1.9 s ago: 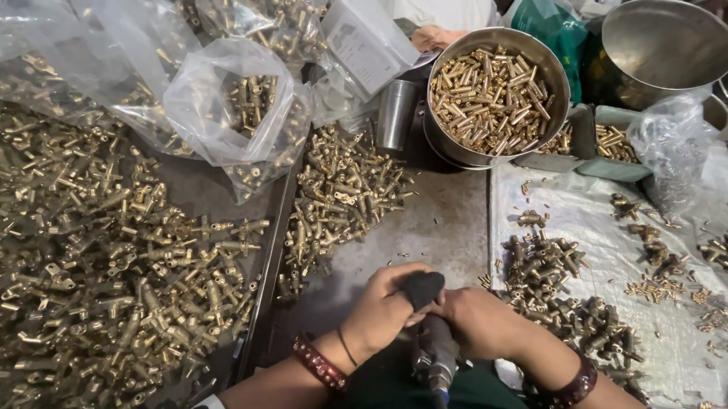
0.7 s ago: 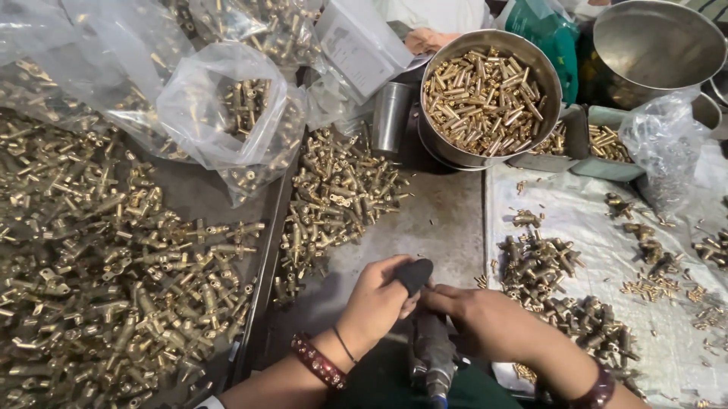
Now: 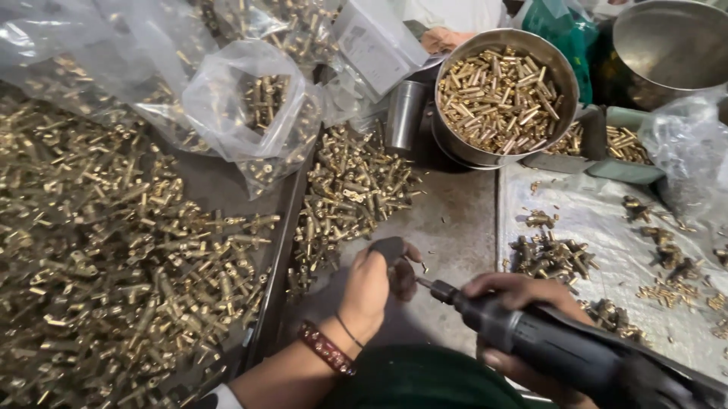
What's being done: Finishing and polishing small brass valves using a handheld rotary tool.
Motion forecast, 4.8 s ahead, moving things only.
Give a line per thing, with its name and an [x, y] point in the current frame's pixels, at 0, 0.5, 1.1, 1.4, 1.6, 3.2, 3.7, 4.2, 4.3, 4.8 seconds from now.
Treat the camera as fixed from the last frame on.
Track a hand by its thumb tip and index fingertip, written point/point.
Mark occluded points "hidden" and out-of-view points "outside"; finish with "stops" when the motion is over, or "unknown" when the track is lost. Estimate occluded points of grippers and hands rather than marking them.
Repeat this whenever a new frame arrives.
grey and black handheld rotary tool: [557, 345] [531, 351] [540, 320] [540, 331] [533, 342] [432, 319] stops
small brass valve: [409, 270] [400, 272] [400, 274] [399, 279] [400, 281] [428, 268] [444, 259] [460, 250] [491, 235] hidden
left hand: [390, 243]/[412, 261] [392, 236]/[422, 263] [389, 259]/[409, 242] [389, 260]/[414, 248] [392, 249]/[418, 253] [409, 237]/[431, 270] [451, 243]/[447, 252] [432, 227]/[451, 225] [456, 254]/[472, 232] [476, 376]/[499, 365]
right hand: [481, 356]/[497, 307] [491, 351]/[509, 303] [511, 317]/[511, 278] [507, 333]/[510, 287] [491, 345]/[503, 295] [421, 276]/[417, 259] [445, 278]/[441, 263] [444, 263]/[451, 238] [490, 245]/[483, 236] [691, 281]/[669, 266]

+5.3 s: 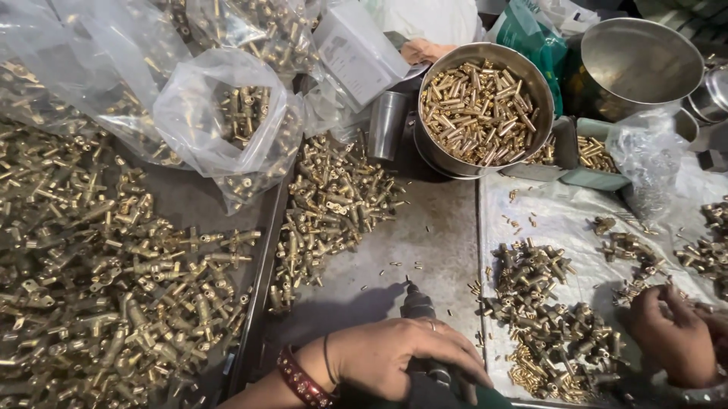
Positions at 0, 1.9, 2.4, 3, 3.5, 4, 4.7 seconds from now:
grey and black handheld rotary tool: [435, 368] [435, 368] [435, 368] [435, 368] [442, 376] [443, 336] [444, 328]
left hand: [443, 396]/[478, 383] [403, 407]/[467, 389] outside/[466, 387] [410, 400]/[458, 402] [444, 389]/[479, 389] [387, 251]/[399, 231] [376, 223]/[393, 212]

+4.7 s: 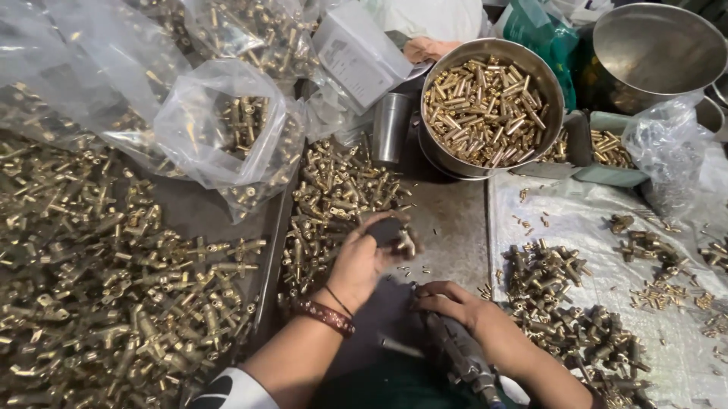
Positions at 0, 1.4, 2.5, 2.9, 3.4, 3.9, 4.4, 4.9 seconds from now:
grey and black handheld rotary tool: [458, 347] [454, 344] [454, 344] [454, 344] [467, 337] [492, 236] [485, 256] [485, 256]
small brass valve: [404, 241] [391, 281] [385, 241] [385, 241] [385, 241] hidden hidden hidden
handful of brass valves: hidden hidden hidden hidden hidden hidden [398, 288] [365, 345]
left hand: [387, 233]/[404, 221] [386, 247]/[415, 264] [416, 297]/[431, 278] [410, 321]/[427, 280] [390, 289]/[396, 277] [385, 250]/[398, 228] [377, 307]/[392, 281] [345, 347]/[360, 341]
right hand: [434, 337]/[415, 308] [455, 323]/[432, 286] [449, 280]/[451, 299] [451, 293]/[449, 297] [445, 349]/[442, 308] [506, 221]/[503, 228] [422, 289]/[424, 301] [379, 343]/[384, 335]

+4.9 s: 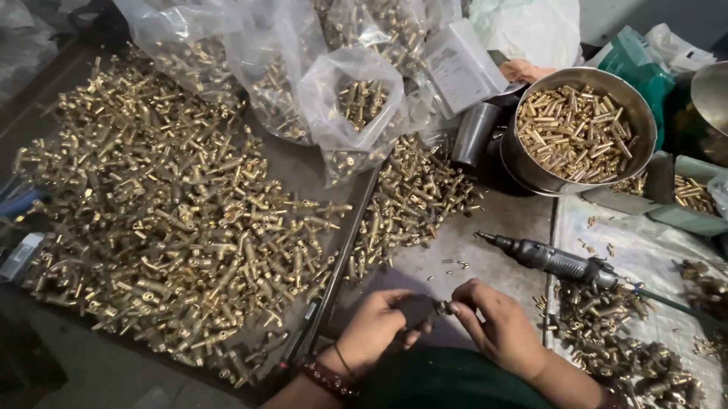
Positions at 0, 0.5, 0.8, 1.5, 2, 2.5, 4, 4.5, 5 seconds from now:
handful of brass valves: [438, 309] [424, 260] [397, 259] [416, 284] [403, 277] [410, 288] [401, 270] [415, 287] [428, 306]
left hand: [418, 308]/[431, 307] [408, 263]/[419, 249] [381, 238]/[397, 237] [415, 267]/[427, 269] [400, 257]/[415, 253] [407, 268]/[414, 254] [390, 253]/[406, 239] [407, 258]/[418, 247] [420, 279]/[434, 277]
right hand: [455, 308]/[458, 304] [446, 244]/[442, 268] [445, 235]/[450, 240] [447, 275]/[445, 277] [452, 248]/[449, 258] [448, 253]/[445, 252] [450, 225]/[446, 216] [436, 262]/[436, 247] [455, 282]/[460, 297]

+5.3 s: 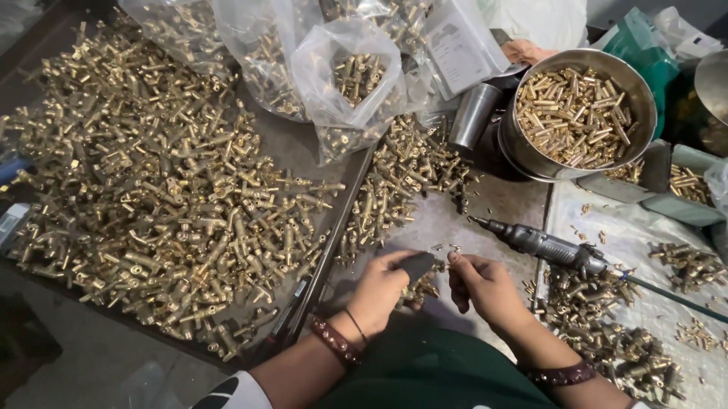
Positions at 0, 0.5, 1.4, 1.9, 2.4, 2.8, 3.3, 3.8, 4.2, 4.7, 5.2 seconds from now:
handful of brass valves: [419, 287] [419, 278] [413, 268] [374, 172] [354, 66] hidden hidden hidden hidden hidden hidden
handful of brass valves: hidden hidden hidden hidden hidden hidden [411, 239] [421, 253] [406, 254] [407, 250] [411, 262]
left hand: [414, 269]/[427, 258] [407, 255]/[421, 253] [395, 241]/[421, 237] [335, 152]/[367, 142] [321, 51]/[336, 33] [410, 271]/[421, 270] [389, 254]/[403, 241] [411, 261]/[417, 252] [393, 244]/[404, 237] [395, 247]/[404, 238] [398, 256]/[412, 241]
right hand: [454, 256]/[450, 281] [437, 293]/[434, 243] [456, 263]/[457, 233] [462, 276]/[465, 259] [468, 286]/[465, 267] [410, 215]/[405, 194] [426, 234]/[433, 229] [436, 244]/[434, 263] [434, 231]/[439, 243] [425, 244]/[426, 233] [430, 243]/[425, 264]

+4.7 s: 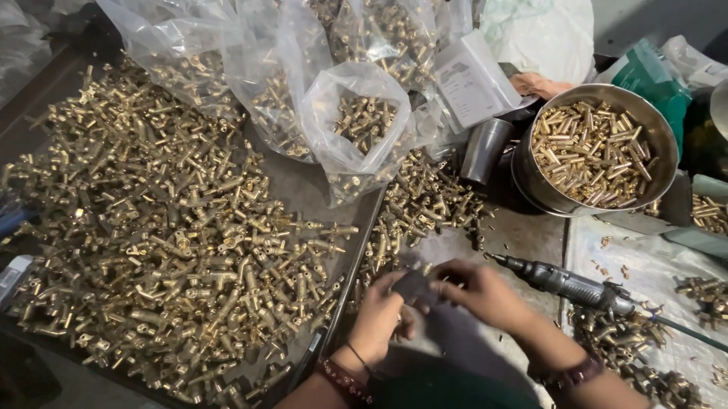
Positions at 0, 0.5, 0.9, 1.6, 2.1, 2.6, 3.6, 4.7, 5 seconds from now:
handful of brass valves: [416, 291] [421, 303] [401, 306] [410, 313] [414, 318] [415, 313] [437, 352] [424, 328] [422, 327]
left hand: [404, 288]/[413, 279] [407, 298]/[421, 281] [396, 278]/[409, 277] [409, 287]/[420, 283] [414, 289]/[429, 287] [413, 294]/[427, 284] [443, 333]/[460, 326] [421, 299]/[432, 298] [415, 301]/[429, 296]
right hand: [435, 285]/[435, 272] [440, 283]/[435, 305] [474, 231]/[487, 233] [433, 304]/[431, 276] [446, 288]/[447, 287] [450, 271]/[446, 300] [410, 288]/[411, 267] [445, 305]/[447, 298] [448, 308]/[451, 305]

